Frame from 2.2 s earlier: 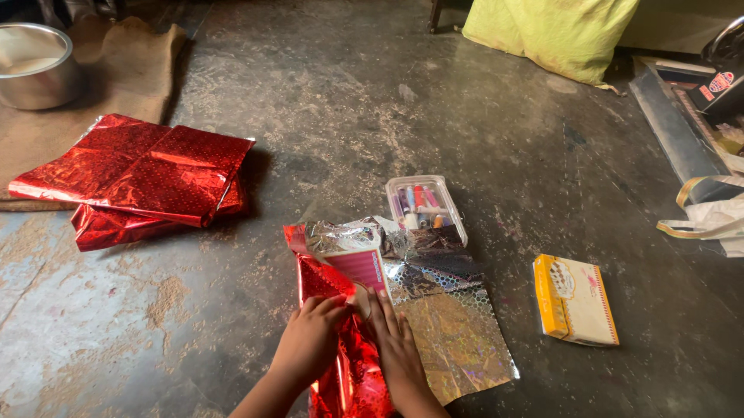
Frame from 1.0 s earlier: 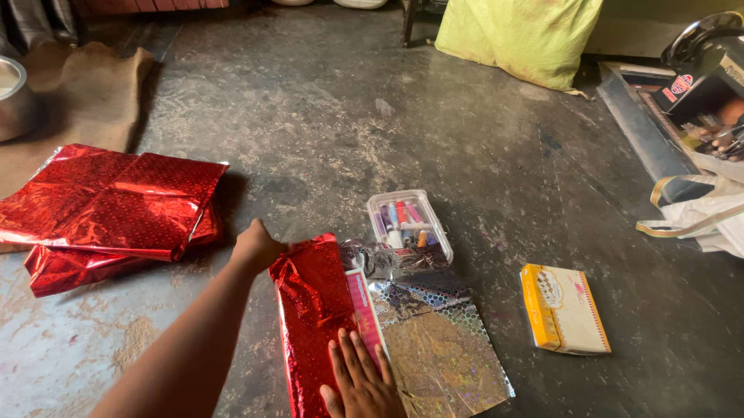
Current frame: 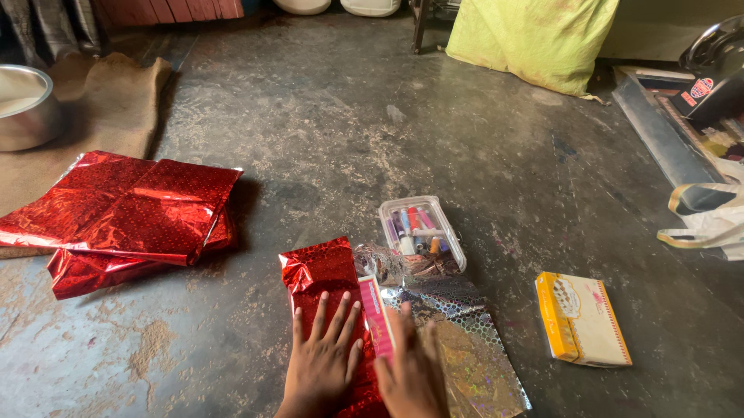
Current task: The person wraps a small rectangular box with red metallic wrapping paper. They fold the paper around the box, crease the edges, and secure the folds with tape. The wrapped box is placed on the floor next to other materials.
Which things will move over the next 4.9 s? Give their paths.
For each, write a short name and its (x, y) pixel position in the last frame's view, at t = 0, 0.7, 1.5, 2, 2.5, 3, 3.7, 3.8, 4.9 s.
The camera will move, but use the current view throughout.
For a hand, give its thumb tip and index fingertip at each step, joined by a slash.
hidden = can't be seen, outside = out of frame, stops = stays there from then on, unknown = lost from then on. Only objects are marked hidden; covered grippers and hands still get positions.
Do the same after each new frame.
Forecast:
red metallic wrapping paper: (372, 337) (363, 326) (337, 323) (340, 328) (339, 327) (342, 327) (348, 326) (347, 326) (342, 311)
left hand: (359, 343)/(354, 301) (360, 342)/(353, 302) (322, 355)/(315, 303) (300, 325)/(289, 330) (305, 321)/(296, 324) (305, 319)/(299, 326) (304, 317)/(299, 321) (305, 317)/(298, 321) (313, 280)/(302, 281)
right hand: (382, 349)/(405, 302) (396, 275)/(401, 272) (353, 362)/(359, 313) (346, 375)/(326, 327) (301, 402)/(300, 349) (312, 397)/(313, 347) (304, 405)/(295, 368) (305, 411)/(296, 373) (351, 341)/(362, 302)

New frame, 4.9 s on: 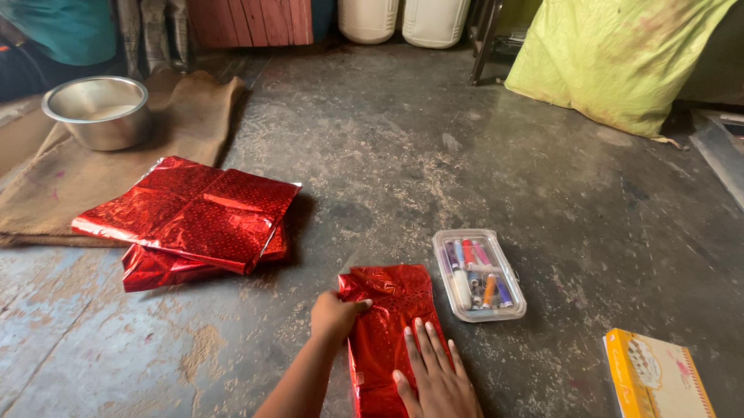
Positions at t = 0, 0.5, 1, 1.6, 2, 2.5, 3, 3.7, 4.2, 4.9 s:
left hand: (366, 304)/(354, 303) (316, 233)/(312, 233) (363, 288)/(346, 253) (406, 348)/(385, 301) (391, 379)/(369, 339) (353, 386)/(330, 353) (362, 374)/(345, 356) (360, 405)/(358, 383) (364, 406)/(355, 381) (361, 394)/(349, 378)

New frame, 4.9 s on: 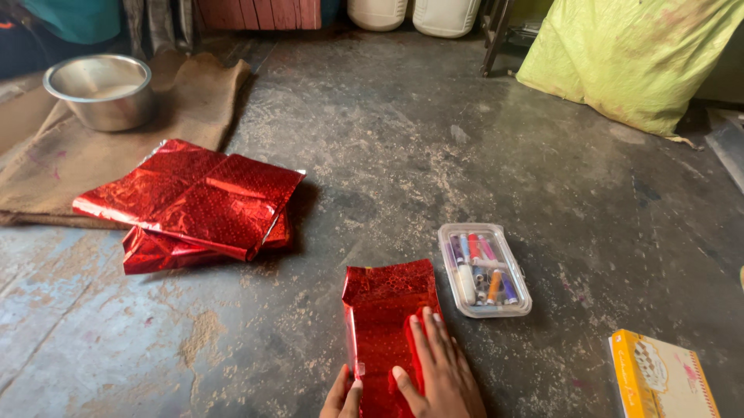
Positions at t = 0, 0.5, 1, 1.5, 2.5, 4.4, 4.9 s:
red metallic wrapping paper: (394, 341) (410, 334) (401, 343) (408, 342) (410, 344) (415, 346) (408, 344)
left hand: (357, 386)/(346, 369) (366, 357)/(364, 348) (349, 369)/(345, 346) (361, 380)/(352, 343) (372, 395)/(357, 343) (353, 380)/(360, 345) (359, 380)/(367, 346)
right hand: (397, 368)/(417, 315) (446, 334)/(461, 323) (401, 384)/(415, 342) (392, 398)/(391, 382) (406, 402)/(402, 394) (594, 328)/(590, 318) (460, 361)/(472, 333)

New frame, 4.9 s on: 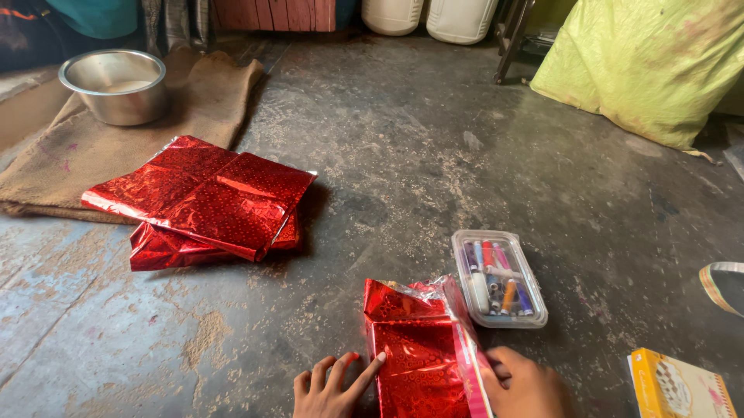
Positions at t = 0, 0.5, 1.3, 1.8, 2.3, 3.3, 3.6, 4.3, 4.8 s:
red metallic wrapping paper: (422, 354) (419, 352) (422, 355) (412, 347) (410, 346) (415, 349) (410, 345) (415, 347) (418, 350)
left hand: (371, 390)/(379, 354) (364, 389)/(375, 355) (378, 399)/(386, 378) (382, 394)/(383, 380) (375, 394)/(374, 385) (370, 382)/(372, 357) stops
right hand: (476, 374)/(488, 346) (387, 348)/(404, 329) (394, 330)/(399, 335) (410, 295)/(399, 272) (402, 355)/(409, 316) (377, 402)/(397, 322) (439, 326)/(453, 292) (495, 341)/(493, 315) (481, 334)/(480, 315)

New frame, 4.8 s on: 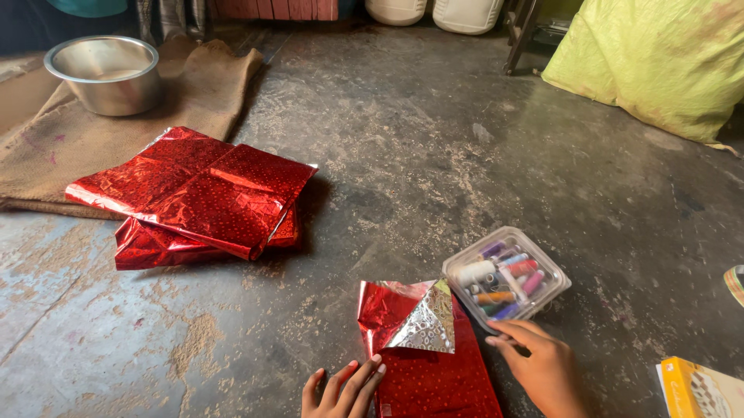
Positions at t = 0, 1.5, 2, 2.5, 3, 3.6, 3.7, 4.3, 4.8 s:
right hand: (498, 342)/(496, 320) (482, 306)/(484, 295) (489, 302)/(494, 292) (394, 401)/(400, 396) (387, 402)/(388, 394) outside/(387, 417) outside/(387, 417) (395, 411)/(394, 399) outside/(385, 413)

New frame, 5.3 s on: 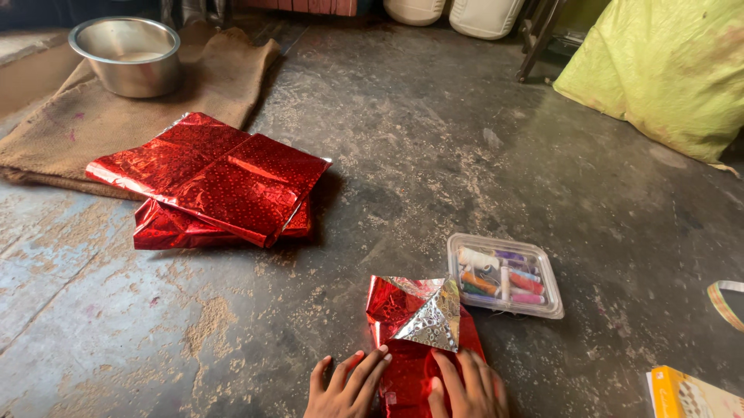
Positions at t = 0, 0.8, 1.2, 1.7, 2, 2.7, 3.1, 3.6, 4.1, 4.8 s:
red metallic wrapping paper: (423, 354) (421, 358) (444, 339) (471, 376) (480, 381) (481, 389) (483, 391) (475, 393) outside outside
left hand: (374, 385)/(382, 354) (395, 316)/(346, 307) (414, 293)/(402, 288) (431, 354)/(425, 327) (434, 364)/(428, 333) (435, 369)/(428, 331) (435, 374)/(430, 334) (438, 375)/(434, 339) (437, 383)/(438, 345) (440, 385)/(423, 339)
right hand: (437, 385)/(441, 349) (432, 371)/(453, 322) (493, 312)/(493, 302) (547, 342)/(541, 296) (622, 297)/(617, 271) (584, 351)/(591, 284) (635, 289)/(617, 261) (541, 374)/(535, 341) (530, 399)/(521, 381) outside/(521, 393)

